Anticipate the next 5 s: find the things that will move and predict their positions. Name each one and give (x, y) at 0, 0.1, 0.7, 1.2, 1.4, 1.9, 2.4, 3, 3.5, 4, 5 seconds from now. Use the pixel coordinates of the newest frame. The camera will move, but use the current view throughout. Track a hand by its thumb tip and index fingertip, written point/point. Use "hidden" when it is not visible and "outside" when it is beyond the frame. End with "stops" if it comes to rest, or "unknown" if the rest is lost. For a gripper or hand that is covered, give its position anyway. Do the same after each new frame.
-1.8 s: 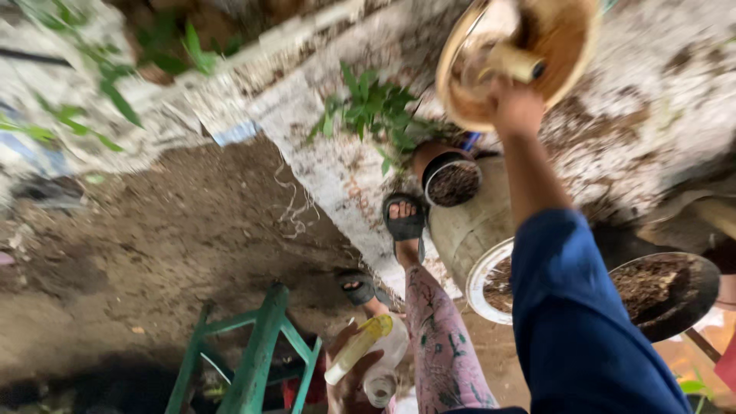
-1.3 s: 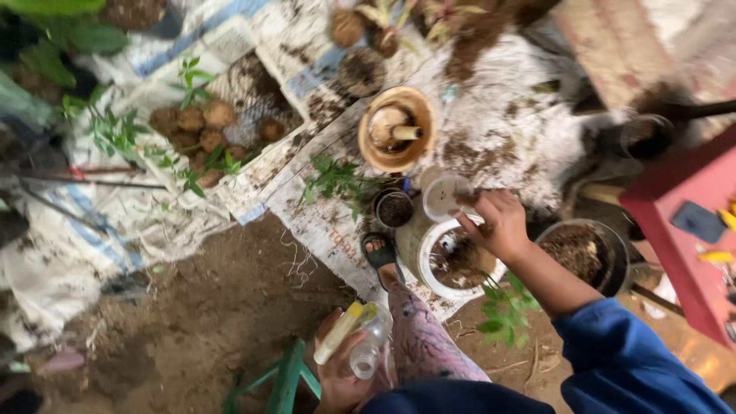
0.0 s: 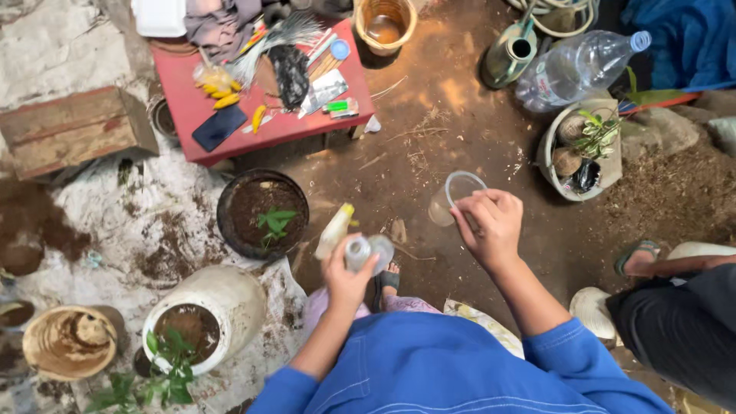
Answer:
clear plastic cup: (459, 197) (462, 180) (495, 15) outside outside outside outside (397, 32) (382, 53) (379, 52) outside
clear spray bottle body: (368, 253) (381, 226) (429, 58) outside outside outside (438, 7) (411, 53) (388, 36) (381, 31) (381, 35)
yellow and white spray trigger head: (335, 231) (348, 206) (397, 47) outside outside outside (413, 16) (394, 63) (368, 38) (361, 32) (362, 31)
left hand: (376, 258)/(357, 238) (389, 230)/(369, 211) (439, 59)/(409, 50) outside outside outside (447, 12)/(425, 7) (422, 54)/(404, 52) (397, 37)/(382, 35) (390, 30)/(373, 28) (388, 35)/(373, 27)
right hand: (453, 209)/(462, 210) (456, 192)/(465, 192) (478, 33)/(487, 30) outside outside outside outside (402, 41)/(398, 23) (393, 63)/(375, 49) (391, 65)/(378, 57) (396, 10)/outside

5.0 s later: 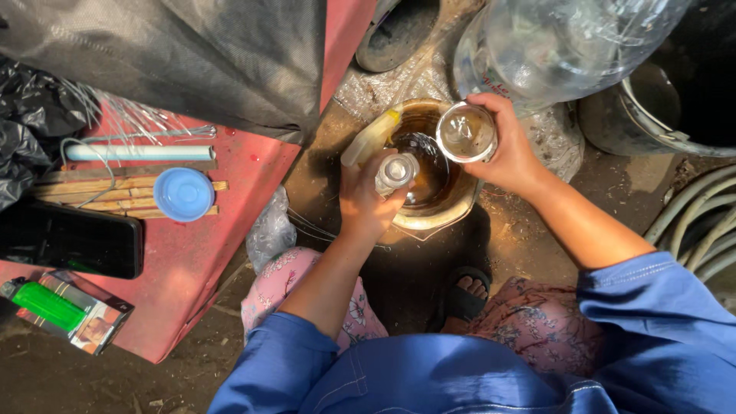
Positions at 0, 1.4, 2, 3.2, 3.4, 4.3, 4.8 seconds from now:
clear plastic cup: (467, 132) (455, 146) (469, 156) (534, 158) (458, 175) (444, 171) (571, 212)
clear spray bottle body: (397, 174) (416, 172) (392, 162) (389, 165) (387, 163) (391, 181) (422, 214)
yellow and white spray trigger head: (371, 138) (397, 137) (369, 128) (363, 131) (360, 130) (361, 148) (389, 168)
cream bucket with brown interior: (421, 164) (421, 164) (421, 164) (421, 164) (421, 164) (411, 179) (555, 227)
left hand: (410, 183)/(393, 152) (428, 185)/(415, 153) (406, 171)/(386, 142) (393, 178)/(381, 149) (394, 176)/(381, 147) (394, 196)/(382, 162) (427, 240)/(407, 192)
right hand: (459, 160)/(472, 99) (454, 159)/(458, 120) (480, 170)/(466, 130) (529, 179)/(539, 134) (455, 192)/(458, 150) (446, 214)/(445, 204) (550, 286)/(548, 278)

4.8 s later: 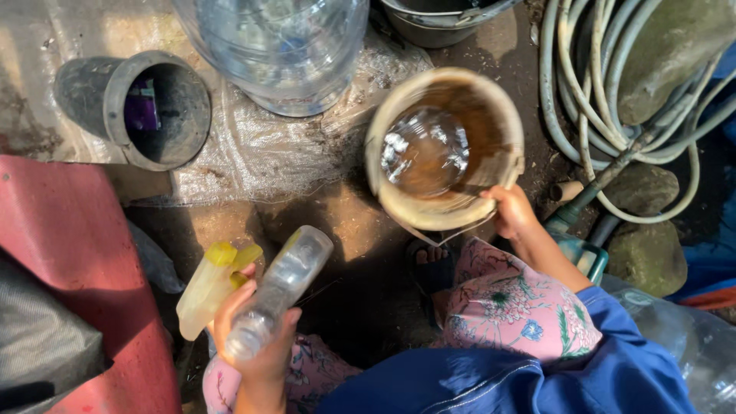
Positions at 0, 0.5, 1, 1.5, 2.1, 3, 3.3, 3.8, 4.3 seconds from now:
clear plastic cup: (425, 149) (536, 113) (530, 117) (523, 120) (523, 120) (523, 120) (523, 120) hidden hidden
clear spray bottle body: (279, 291) (305, 265) (441, 273) (456, 284) (366, 263) (333, 230) (329, 233) (186, 339) outside
yellow and white spray trigger head: (208, 289) (245, 252) (522, 351) (538, 390) (339, 175) (299, 159) (299, 173) (152, 307) outside
cream bucket with brown interior: (444, 149) (556, 113) (565, 116) (554, 117) (549, 116) (532, 115) stops
left hand: (303, 308)/(250, 286) (322, 279)/(285, 252) outside/(542, 303) outside/(668, 386) (413, 275)/(382, 224) (371, 236)/(334, 194) (371, 234)/(328, 197) (246, 316)/(162, 312) outside
right hand: (486, 192)/(481, 185) (545, 161)/(544, 165) (559, 159)/(544, 155) (544, 166)/(541, 164) (551, 154)/(537, 156) (526, 181)/(517, 192) (443, 231)/(423, 175) (278, 307)/(222, 282) (216, 409)/(160, 398)

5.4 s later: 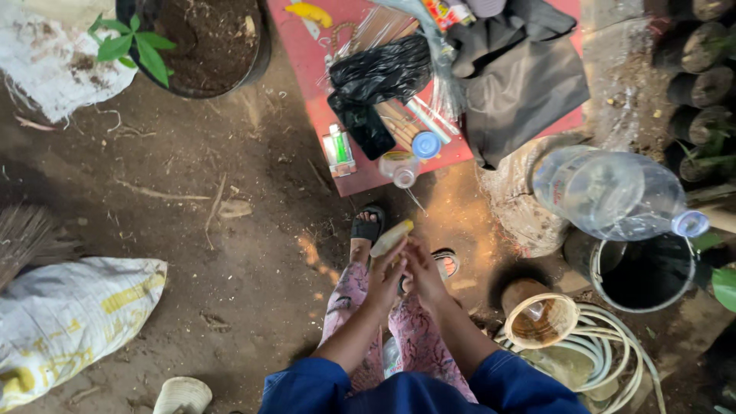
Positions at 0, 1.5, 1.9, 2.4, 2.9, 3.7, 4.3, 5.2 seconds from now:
yellow and white spray trigger head: (391, 238) (477, 58) (477, 58) (477, 58) hidden hidden hidden hidden
left hand: (407, 255)/(406, 232) (319, 296)/(314, 274) (160, 302)/(156, 284) outside outside outside outside outside
right hand: (405, 240)/(406, 229) (376, 145)/(374, 114) (241, 281)/(224, 262) (91, 155)/(80, 137) outside outside outside outside

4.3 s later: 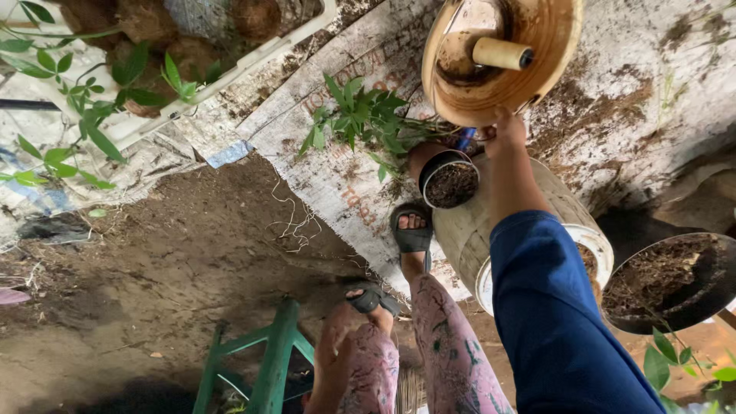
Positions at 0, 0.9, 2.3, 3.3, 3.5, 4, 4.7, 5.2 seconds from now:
stained tan bucket with wire handle: (501, 52) (426, 349) outside outside (704, 308) outside outside outside
cream spool with black tip: (503, 54) (446, 294) outside outside outside outside (617, 254) (555, 230)
left hand: (351, 334)/(346, 310) (367, 383)/(347, 341) outside (641, 407)/(626, 368) (597, 405)/(574, 369) outside outside outside
right hand: (497, 101)/(501, 101) (469, 370)/(476, 333) outside outside outside outside (603, 249)/(612, 229) (556, 226)/(536, 210)

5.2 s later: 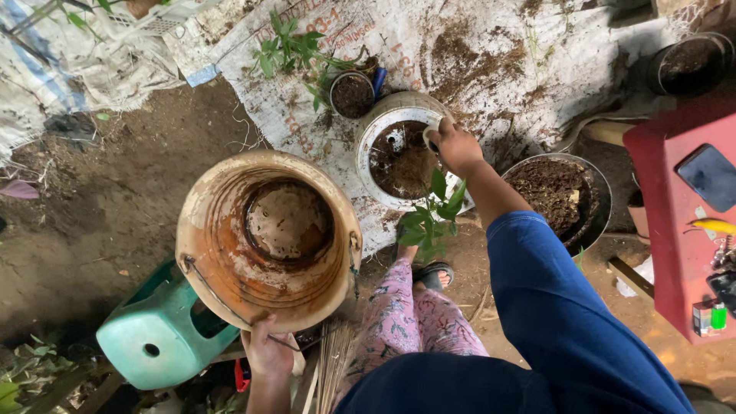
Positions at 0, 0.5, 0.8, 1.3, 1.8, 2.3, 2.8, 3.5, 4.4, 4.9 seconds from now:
stained tan bucket with wire handle: (269, 240) (265, 243) (284, 225) (535, 223) outside outside outside outside outside outside
left hand: (268, 319)/(261, 299) (268, 322)/(261, 308) (277, 309)/(266, 293) (428, 298)/(433, 267) outside outside outside outside outside outside
right hand: (445, 147)/(430, 134) (444, 161)/(426, 132) (467, 156)/(466, 120) (549, 338)/(570, 323) outside outside outside outside outside outside

